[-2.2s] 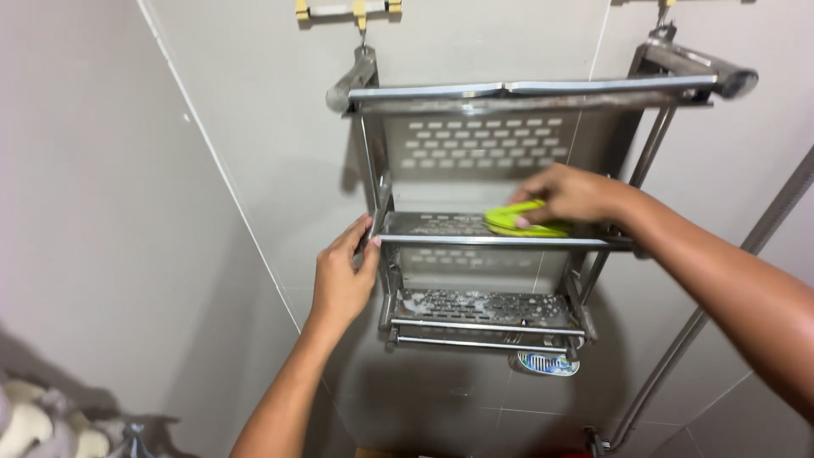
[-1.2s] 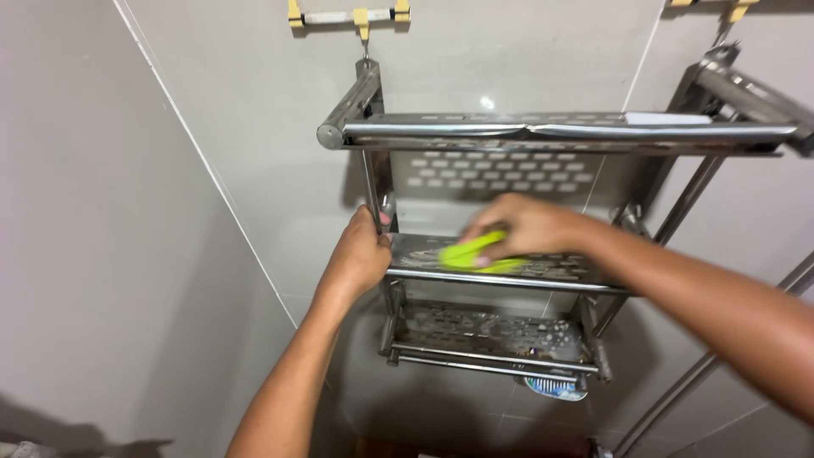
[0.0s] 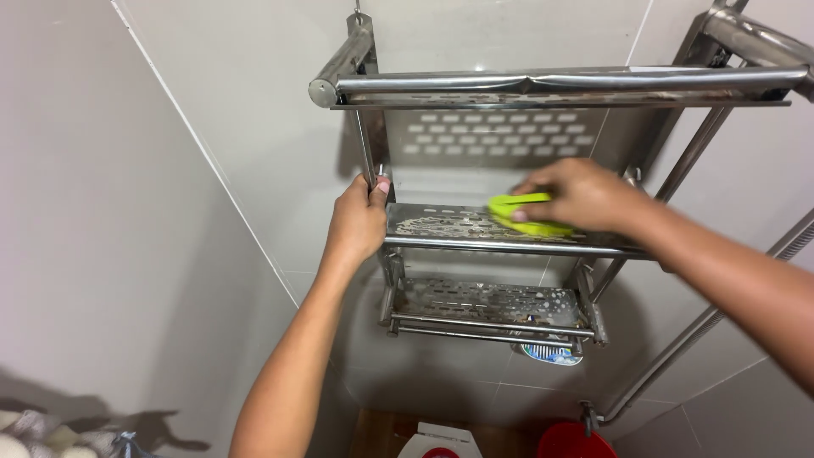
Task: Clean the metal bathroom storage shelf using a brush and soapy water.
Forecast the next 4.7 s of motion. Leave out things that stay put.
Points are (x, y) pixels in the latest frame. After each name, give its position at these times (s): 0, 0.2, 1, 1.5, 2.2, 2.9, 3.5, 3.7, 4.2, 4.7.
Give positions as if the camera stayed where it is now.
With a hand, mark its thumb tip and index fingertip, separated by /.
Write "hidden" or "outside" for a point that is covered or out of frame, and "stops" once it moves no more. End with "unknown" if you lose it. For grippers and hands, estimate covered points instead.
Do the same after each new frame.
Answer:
lime green scrub brush: (527, 215) (419, 204) (435, 220) (421, 203) (445, 212) (524, 215) (553, 202) (575, 207) (596, 182) (737, 164)
left hand: (384, 182)/(382, 181) (384, 182)/(381, 184) (378, 168)/(382, 184) (376, 169)/(383, 187) (374, 167)/(379, 187) (374, 169)/(366, 172) (373, 167)/(365, 174) (373, 169)/(364, 172) (372, 166)/(363, 171) (622, 266)/(602, 236)
right hand: (514, 221)/(513, 199) (419, 221)/(418, 194) (427, 225)/(417, 211) (416, 202)/(410, 190) (433, 210)/(430, 196) (522, 216)/(520, 199) (558, 209)/(567, 195) (567, 205)/(575, 192) (613, 203)/(610, 178) (718, 179)/(763, 154)

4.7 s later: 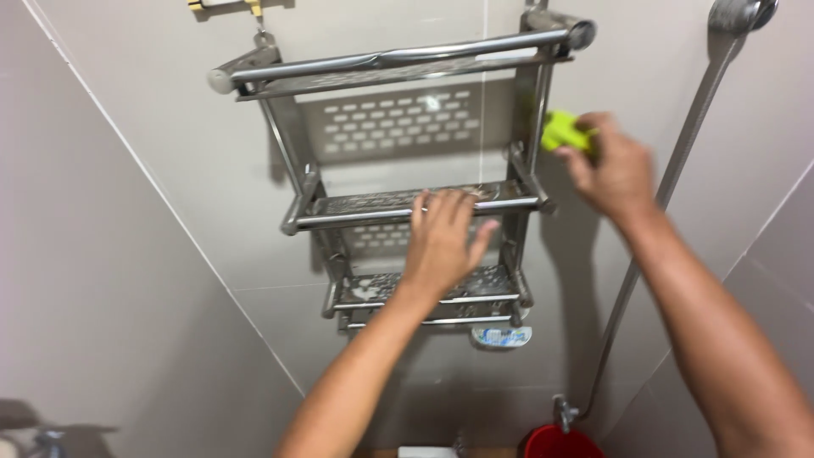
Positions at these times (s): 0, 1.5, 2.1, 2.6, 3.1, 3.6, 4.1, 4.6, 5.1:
lime green scrub brush: (568, 134) (517, 377) (438, 451) outside (419, 275) (379, 125) (367, 100) (428, 165) (385, 143)
left hand: (490, 221)/(471, 198) (445, 396)/(439, 383) outside outside (347, 329)/(337, 316) (360, 228)/(338, 225) (360, 237)/(332, 230) stops
right hand: (560, 147)/(583, 123) (532, 385)/(530, 374) outside/(442, 447) (436, 457)/(437, 454) (437, 289)/(447, 279) (417, 153)/(419, 157) (386, 139)/(385, 133) (455, 172)/(452, 169) (412, 161)/(411, 160)

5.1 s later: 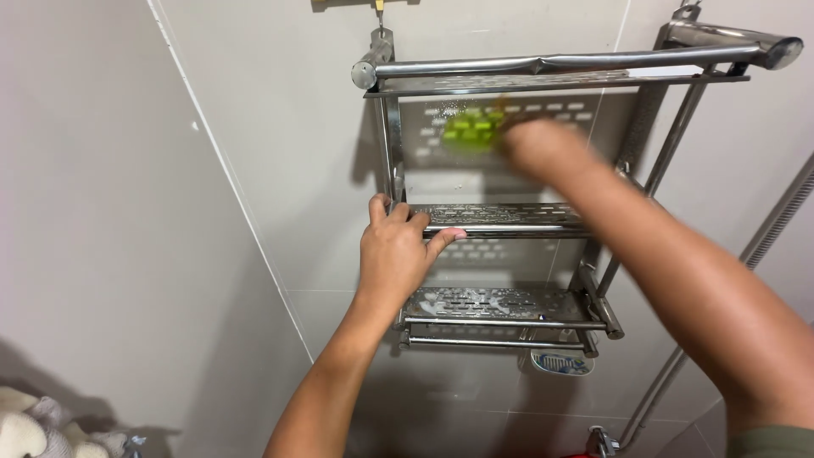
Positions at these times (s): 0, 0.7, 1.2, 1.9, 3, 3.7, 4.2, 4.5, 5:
lime green scrub brush: (476, 130) (473, 110) (619, 99) (575, 114) (510, 149) (500, 192) (477, 237) (470, 239) (427, 258)
left hand: (459, 234)/(422, 225) (459, 234)/(425, 223) (462, 232)/(426, 223) (463, 234)/(429, 223) (458, 239)/(427, 223) (406, 255)/(386, 233) (403, 260)/(394, 244) (404, 262)/(394, 247) (406, 262)/(396, 251)
right hand: (507, 152)/(502, 151) (472, 144)/(473, 142) (604, 107)/(609, 136) (568, 145)/(573, 163) (518, 175)/(534, 171) (492, 227)/(480, 232) (468, 258)/(465, 266) (460, 258)/(461, 269) (439, 269)/(447, 269)

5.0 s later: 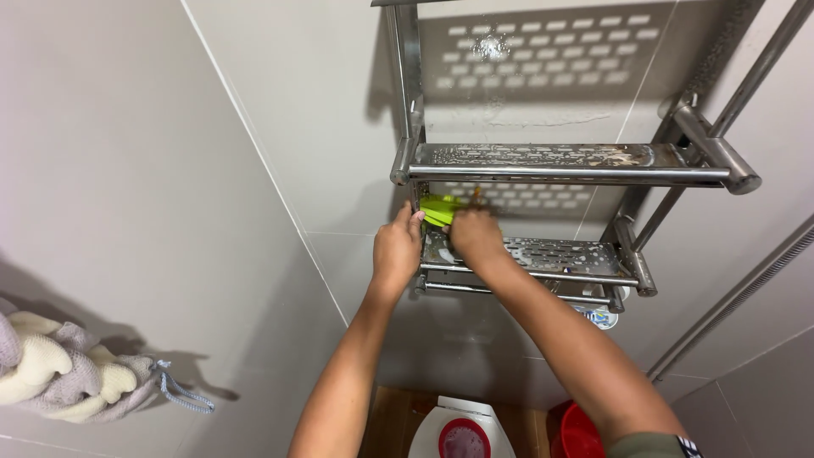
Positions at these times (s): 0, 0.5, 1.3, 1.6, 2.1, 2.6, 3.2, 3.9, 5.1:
lime green scrub brush: (444, 211) (463, 218) (457, 204) (496, 204) (458, 210) (491, 214) (491, 215) (509, 204) (547, 188)
right hand: (457, 223)/(464, 223) (470, 231)/(470, 227) (448, 226)/(451, 228) (484, 229)/(485, 230) (451, 234)/(453, 231) (482, 234)/(486, 234) (487, 231)/(488, 228) (524, 213)/(528, 215) (505, 203)/(505, 205)

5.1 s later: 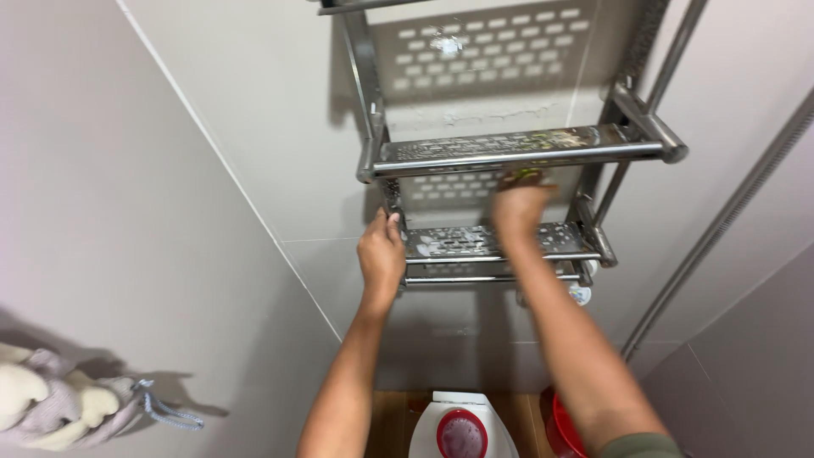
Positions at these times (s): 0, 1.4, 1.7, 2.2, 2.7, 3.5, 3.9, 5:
lime green scrub brush: (525, 173) (466, 84) outside outside outside outside outside outside
left hand: (393, 214)/(391, 209) (423, 109)/(373, 78) (413, 94)/(363, 53) (387, 112)/(361, 67) (386, 115)/(362, 62) outside outside outside
right hand: (486, 192)/(487, 194) (486, 99)/(502, 85) outside outside outside outside outside outside

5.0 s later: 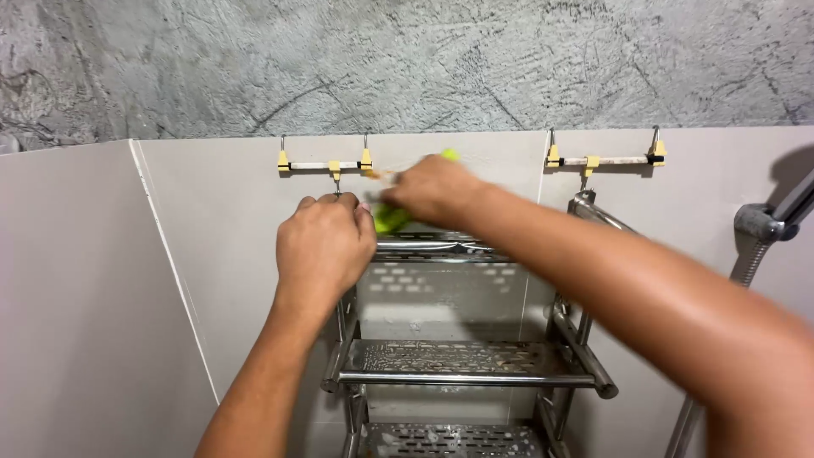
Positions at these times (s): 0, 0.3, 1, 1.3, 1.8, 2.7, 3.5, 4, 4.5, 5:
lime green scrub brush: (399, 209) (549, 200) (442, 196) (383, 201) (536, 196) (531, 196) (393, 215) (387, 217) (431, 428) outside
left hand: (361, 208)/(350, 221) (358, 203)/(347, 218) (353, 203)/(344, 201) (351, 206)/(344, 207) (349, 201)/(344, 194) (351, 198)/(344, 203) (340, 191)/(333, 185) (343, 209)/(341, 202) (342, 351)/(312, 312) outside
right hand: (409, 200)/(394, 202) (547, 199)/(553, 197) (443, 198)/(429, 200) (389, 197)/(383, 198) (550, 190)/(539, 197) (533, 204)/(544, 203) (414, 204)/(414, 188) (398, 211)/(406, 198) unknown

